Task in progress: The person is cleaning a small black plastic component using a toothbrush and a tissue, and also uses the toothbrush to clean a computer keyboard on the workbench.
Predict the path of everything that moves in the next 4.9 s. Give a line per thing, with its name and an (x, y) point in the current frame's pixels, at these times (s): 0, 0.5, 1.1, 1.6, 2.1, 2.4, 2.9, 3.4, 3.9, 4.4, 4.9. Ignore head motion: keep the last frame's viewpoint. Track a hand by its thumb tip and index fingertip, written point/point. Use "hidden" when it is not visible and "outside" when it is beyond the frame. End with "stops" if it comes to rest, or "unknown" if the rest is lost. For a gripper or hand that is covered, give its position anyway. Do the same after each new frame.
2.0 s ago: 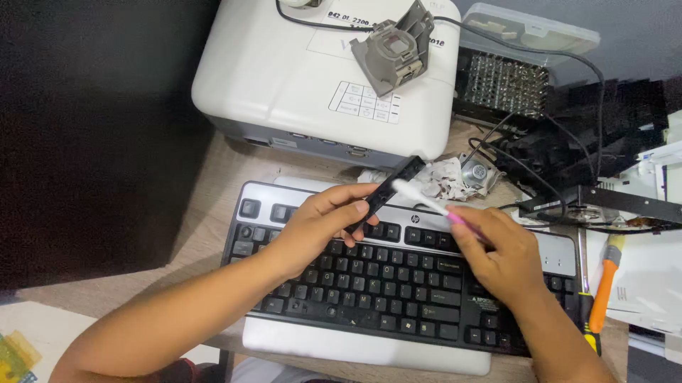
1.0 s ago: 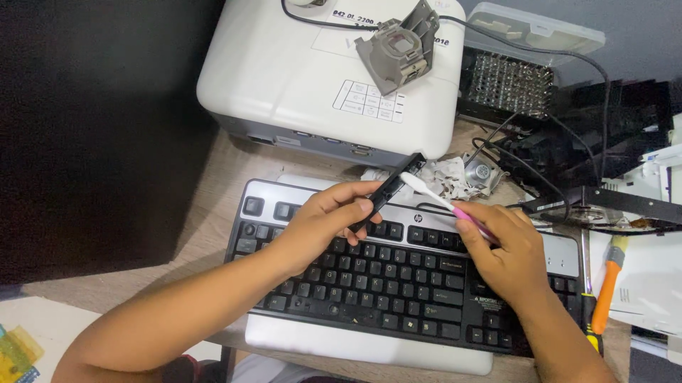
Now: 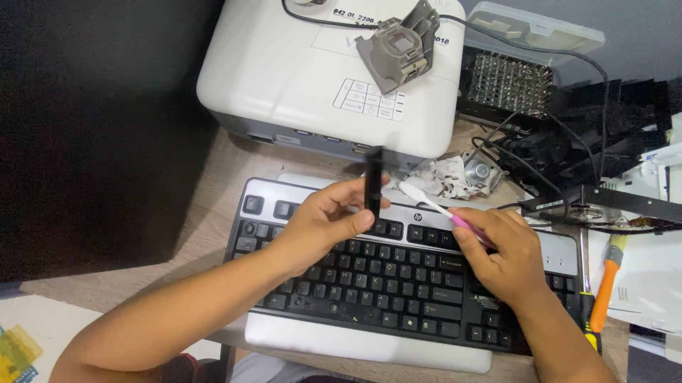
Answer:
long black plastic key (spacebar): (373, 186) (367, 202) (383, 196) (385, 201) (382, 202) (382, 198) (379, 201) (379, 204) (382, 204) stops
pink and white toothbrush: (450, 215) (441, 217) (441, 217) (442, 221) (438, 221) (435, 221) (452, 211) (447, 216) (449, 219) (436, 224) (454, 210)
left hand: (376, 216)/(382, 182) (375, 217)/(384, 179) (371, 221)/(369, 161) (374, 224)/(374, 165) (374, 211)/(385, 184) (370, 206)/(384, 184) (369, 200)/(384, 182) (367, 202)/(385, 187) (372, 210)/(389, 188) (371, 209)/(390, 184) (372, 207)/(388, 182)

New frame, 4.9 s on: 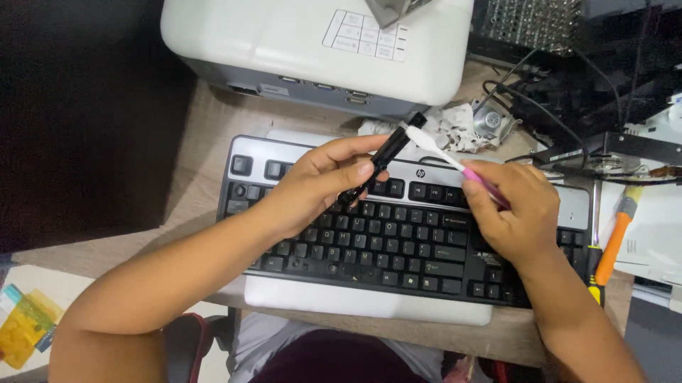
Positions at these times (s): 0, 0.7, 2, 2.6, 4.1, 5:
pink and white toothbrush: (461, 168) (455, 171) (449, 175) (447, 175) (474, 162) (452, 175)
right hand: (469, 179)/(465, 170) (460, 184)/(457, 169) (455, 187)/(452, 174) (453, 186)/(451, 175) (477, 185)/(481, 157) (464, 198)/(458, 177)

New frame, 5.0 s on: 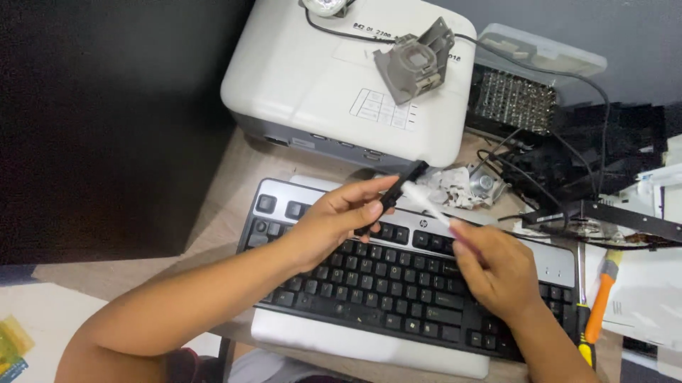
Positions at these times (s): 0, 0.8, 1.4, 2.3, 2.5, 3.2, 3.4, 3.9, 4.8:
pink and white toothbrush: (449, 223) (446, 219) (449, 218) (444, 219) (442, 221) (439, 216) (443, 213) (442, 216) (433, 224)
left hand: (380, 210)/(393, 180) (385, 198)/(398, 181) (376, 196)/(396, 182) (375, 202)/(395, 189) (375, 202)/(395, 189) (372, 197)/(392, 184) stops
right hand: (459, 245)/(454, 226) (455, 240)/(451, 216) (463, 239)/(457, 219) (459, 246)/(451, 220) (458, 245)/(447, 222) (448, 244)/(444, 219) (452, 240)/(450, 213) (448, 241)/(445, 212) (444, 245)/(435, 224)

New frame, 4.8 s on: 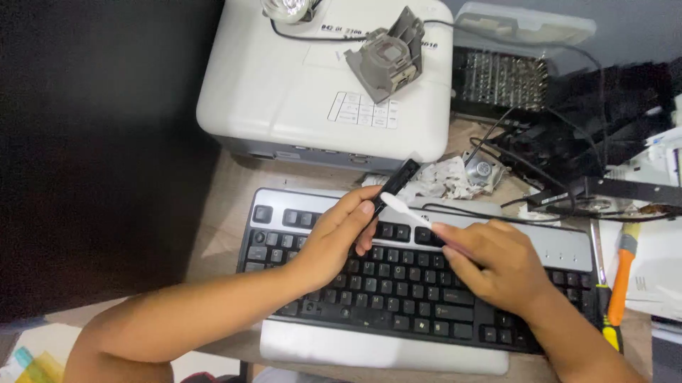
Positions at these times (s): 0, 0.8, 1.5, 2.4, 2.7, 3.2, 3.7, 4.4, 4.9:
pink and white toothbrush: (433, 226) (442, 217) (439, 219) (433, 231) (447, 220) (446, 220) (432, 230) (446, 220) (457, 213)
right hand: (447, 246)/(435, 226) (454, 240)/(446, 216) (448, 241)/(442, 218) (447, 252)/(436, 231) (455, 245)/(450, 221) (455, 244)/(449, 222) (449, 250)/(435, 230) (459, 244)/(451, 222) (463, 236)/(462, 214)

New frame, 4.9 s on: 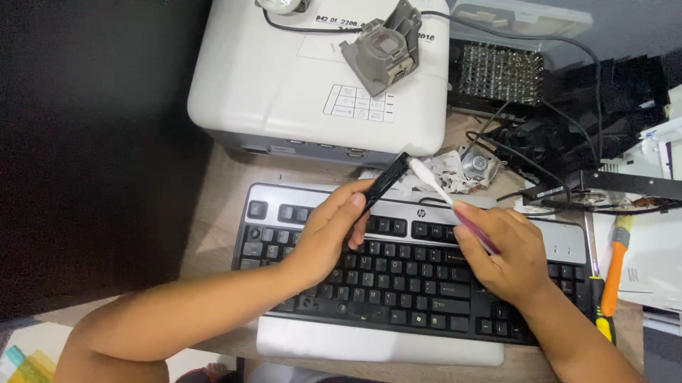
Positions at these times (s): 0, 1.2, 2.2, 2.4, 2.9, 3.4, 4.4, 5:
pink and white toothbrush: (453, 205) (441, 212) (431, 220) (443, 214) (441, 213) (445, 209) (441, 213) (436, 217)
left hand: (356, 199)/(379, 185) (357, 199)/(378, 183) (357, 201)/(380, 187) (360, 206)/(384, 195) stops
right hand: (459, 228)/(457, 206) (452, 233)/(444, 211) (446, 237)/(435, 218) (453, 235)/(446, 212) (452, 237)/(445, 213) (455, 232)/(447, 210) (452, 238)/(446, 216) (448, 236)/(438, 216)

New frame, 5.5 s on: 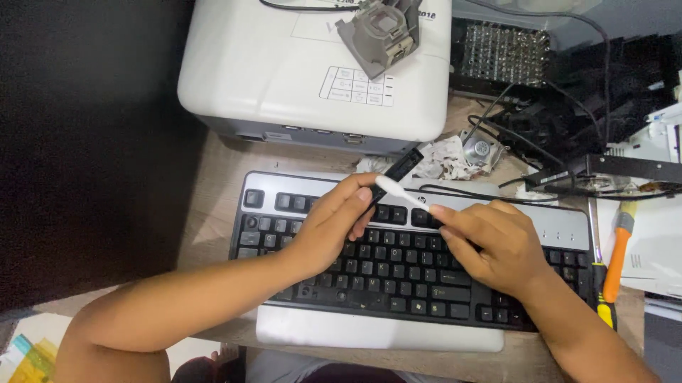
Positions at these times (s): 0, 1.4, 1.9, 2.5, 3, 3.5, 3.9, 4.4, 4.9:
pink and white toothbrush: (430, 210) (445, 196) (440, 201) (433, 208) (443, 196) (439, 197) (446, 193) (438, 199) (430, 207)
right hand: (445, 227)/(434, 207) (457, 219)/(450, 194) (452, 223)/(444, 200) (448, 227)/(436, 207) (453, 220)/(445, 195) (451, 224)/(442, 195) (456, 216)/(449, 193) (451, 220)/(442, 200) (445, 224)/(434, 207)

